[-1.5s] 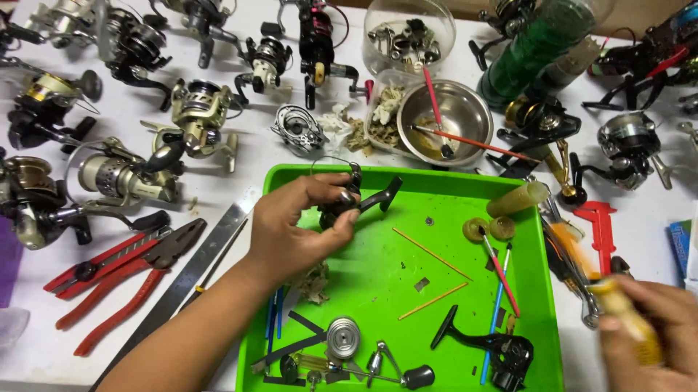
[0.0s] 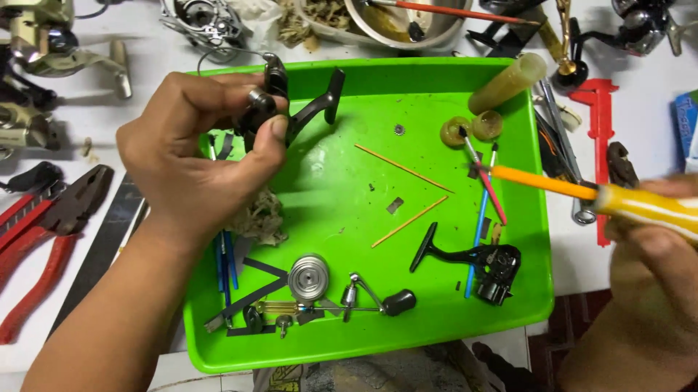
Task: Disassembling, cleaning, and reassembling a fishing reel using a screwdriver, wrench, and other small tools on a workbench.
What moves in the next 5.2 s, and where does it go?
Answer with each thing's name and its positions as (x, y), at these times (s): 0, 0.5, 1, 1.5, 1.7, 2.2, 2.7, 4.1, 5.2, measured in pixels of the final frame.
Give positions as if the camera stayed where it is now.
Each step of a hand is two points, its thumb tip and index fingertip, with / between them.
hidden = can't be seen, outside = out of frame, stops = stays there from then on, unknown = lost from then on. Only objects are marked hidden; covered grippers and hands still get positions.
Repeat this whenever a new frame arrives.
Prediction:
black spinning reel with wire bail: (273, 114) (261, 112) (262, 113) (261, 109) (259, 111) (259, 112) (257, 119) (272, 125) (277, 117)
yellow-handled screwdriver with orange shaft: (611, 200) (439, 198) (429, 198) (439, 181) (430, 201) (398, 219) stops
tiny dark screw: (371, 186) (371, 186) (371, 186) (371, 186) (371, 186) (373, 186) hidden (314, 130) (318, 128)
left hand: (278, 112)/(246, 103) (277, 113)/(242, 107) (279, 115)/(244, 108) (277, 115)/(241, 107) (277, 114)/(241, 106) (279, 117)/(245, 108) (282, 123)/(249, 110) (299, 136)/(271, 118) (304, 134)/(285, 119)
right hand: (648, 238)/(654, 196) (460, 219)/(505, 200) (451, 216)/(489, 202) (459, 210)/(493, 201) (449, 227)/(468, 207) (381, 191)/(382, 185) (371, 186)/(380, 177) (309, 130)/(307, 120) (319, 113)/(323, 123)

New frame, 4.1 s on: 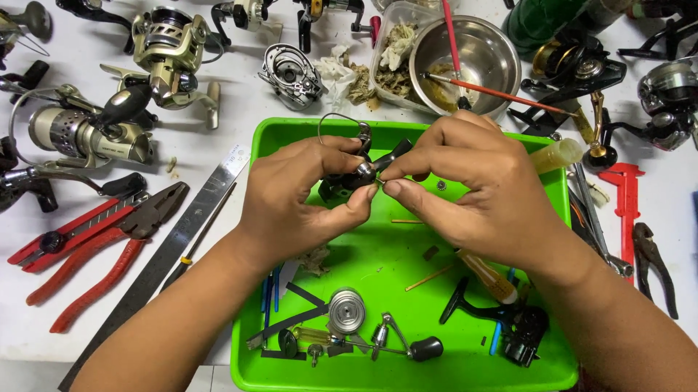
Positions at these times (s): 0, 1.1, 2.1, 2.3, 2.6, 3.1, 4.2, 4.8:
black spinning reel with wire bail: (351, 174) (354, 168) (355, 161) (360, 164) (363, 171) (364, 171) (359, 161) (360, 161)
yellow-handled screwdriver with orange shaft: (474, 265) (474, 265) (474, 265) (474, 265) (474, 265) (474, 265) (502, 259) (470, 279)
tiny dark screw: (380, 181) (370, 183) (373, 199) (380, 211) (384, 224) (383, 226) hidden hidden
left hand: (371, 185)/(352, 170) (373, 184)/(362, 170) (378, 191)/(370, 177) (384, 206)/(377, 188) (387, 217)/(382, 203) (385, 220)/(382, 206) (375, 199)/(369, 188) (374, 199)/(366, 190)
right hand: (386, 184)/(385, 176) (392, 170)/(396, 180) (391, 186)/(405, 179) (398, 200)/(412, 184) (403, 217)/(417, 197) (404, 221)/(411, 205) (498, 273)/(491, 246) (465, 287)/(474, 261)

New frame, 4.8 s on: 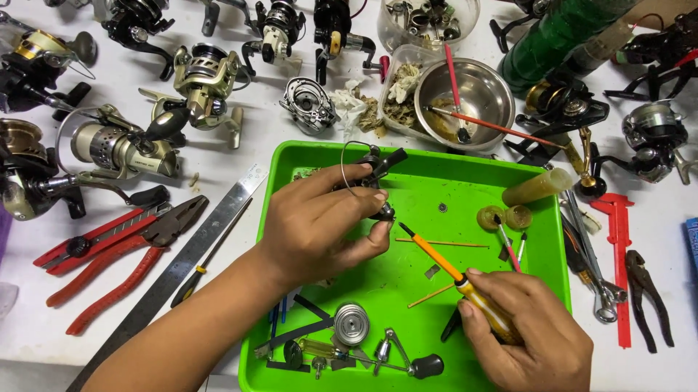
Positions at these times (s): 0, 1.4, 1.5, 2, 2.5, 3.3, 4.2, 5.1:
left hand: (383, 215)/(376, 207) (389, 220)/(384, 209) (390, 221)/(385, 210) (394, 227)/(387, 215) (396, 225)/(389, 212) (396, 225)/(389, 213) (396, 232)/(391, 217) (396, 225)/(389, 214)
right hand: (464, 301)/(473, 276) (459, 300)/(462, 270) (450, 305)/(464, 268) (451, 302)/(471, 283) (463, 295)/(461, 273) (458, 296)/(458, 270) (462, 295)/(464, 273) (458, 297)/(469, 279)

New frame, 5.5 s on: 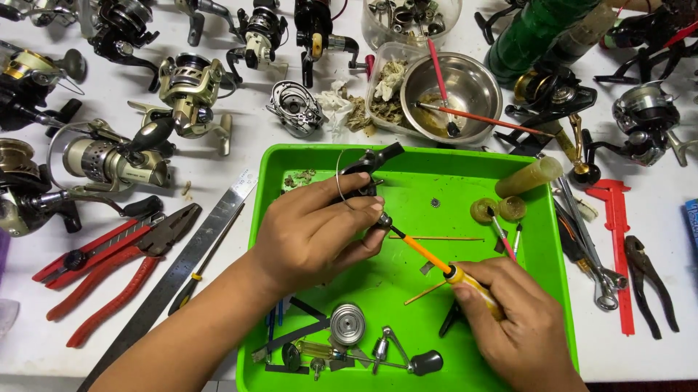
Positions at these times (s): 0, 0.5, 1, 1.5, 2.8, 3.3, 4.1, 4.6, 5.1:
black spinning reel with wire bail: (362, 182) (362, 183) (363, 184) (363, 184) (365, 182) (365, 182) (370, 183) (376, 186) (377, 185)
right hand: (455, 291)/(456, 271) (444, 302)/(460, 266) (450, 295)/(466, 276) (454, 296)/(458, 273) (443, 299)/(468, 270) (454, 293)/(466, 275) (454, 297)/(455, 271) (452, 300)/(448, 270) (455, 300)/(440, 268)

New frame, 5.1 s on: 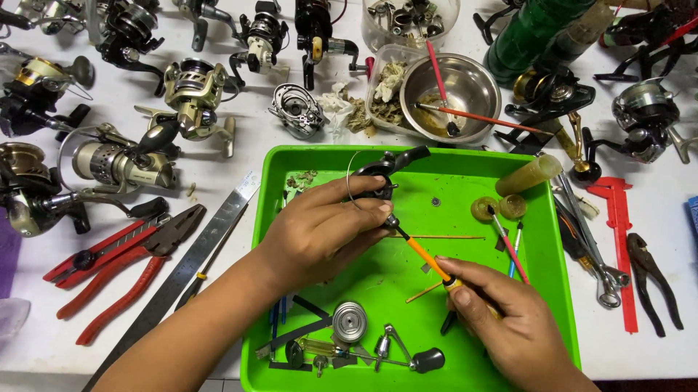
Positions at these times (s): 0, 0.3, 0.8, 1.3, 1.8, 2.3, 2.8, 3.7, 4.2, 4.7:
black spinning reel with wire bail: (375, 183) (378, 184) (379, 189) (381, 189) (383, 188) (366, 162) (373, 174) (437, 151) (433, 140) (434, 155)
yellow-handled screwdriver with orange shaft: (453, 284) (447, 284) (447, 288) (447, 288) (448, 289) (438, 290) (421, 301) (425, 329) stops
left hand: (386, 230)/(383, 215) (386, 230)/(384, 217) (387, 236)/(384, 222) (389, 239)/(387, 224) (388, 239)/(388, 224) (379, 214)/(371, 199) (383, 228)/(384, 215) (441, 205)/(455, 191) (430, 195)/(453, 177) (439, 194)/(433, 152)
right hand: (454, 296)/(440, 265) (447, 301)/(434, 263) (451, 302)/(435, 268) (454, 302)/(435, 270) (453, 302)/(435, 270) (446, 310)/(431, 277) (430, 325)/(418, 295) (470, 188)/(489, 132) (442, 214)/(445, 168) (448, 201)/(453, 175)

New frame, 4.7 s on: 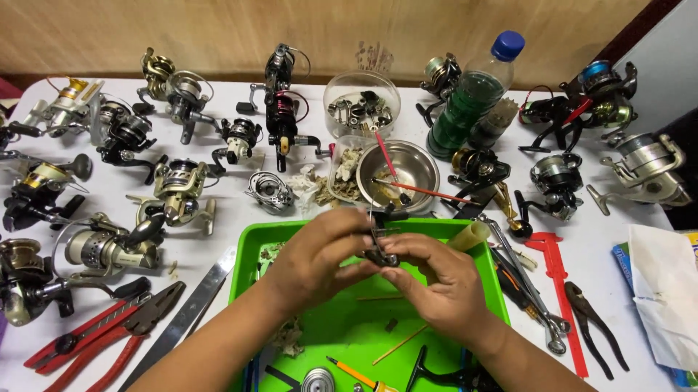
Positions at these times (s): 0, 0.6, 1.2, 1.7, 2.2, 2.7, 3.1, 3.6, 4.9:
black spinning reel with wire bail: (371, 237) (352, 237) (344, 239) (329, 222) (335, 230) (337, 231) (335, 228) (349, 248) (351, 249)
thin wooden stick: (380, 297) (380, 297) (380, 297) (380, 297) (380, 297) (381, 297) (473, 259) (455, 268) (456, 274)
left hand: (378, 268)/(365, 239) (374, 279)/(365, 197) (370, 270)/(361, 190) (362, 257)/(331, 174) (364, 264)/(339, 184) (367, 268)/(347, 188) (367, 262)/(345, 184) (374, 280)/(367, 208) (375, 284)/(368, 210)
right hand: (386, 274)/(387, 252) (387, 274)/(387, 254) (396, 269)/(399, 225) (436, 295)/(425, 278) (506, 275)/(481, 255) (420, 303)/(421, 302) (462, 279)/(465, 259) (433, 271)/(441, 265) (432, 278)/(442, 270)

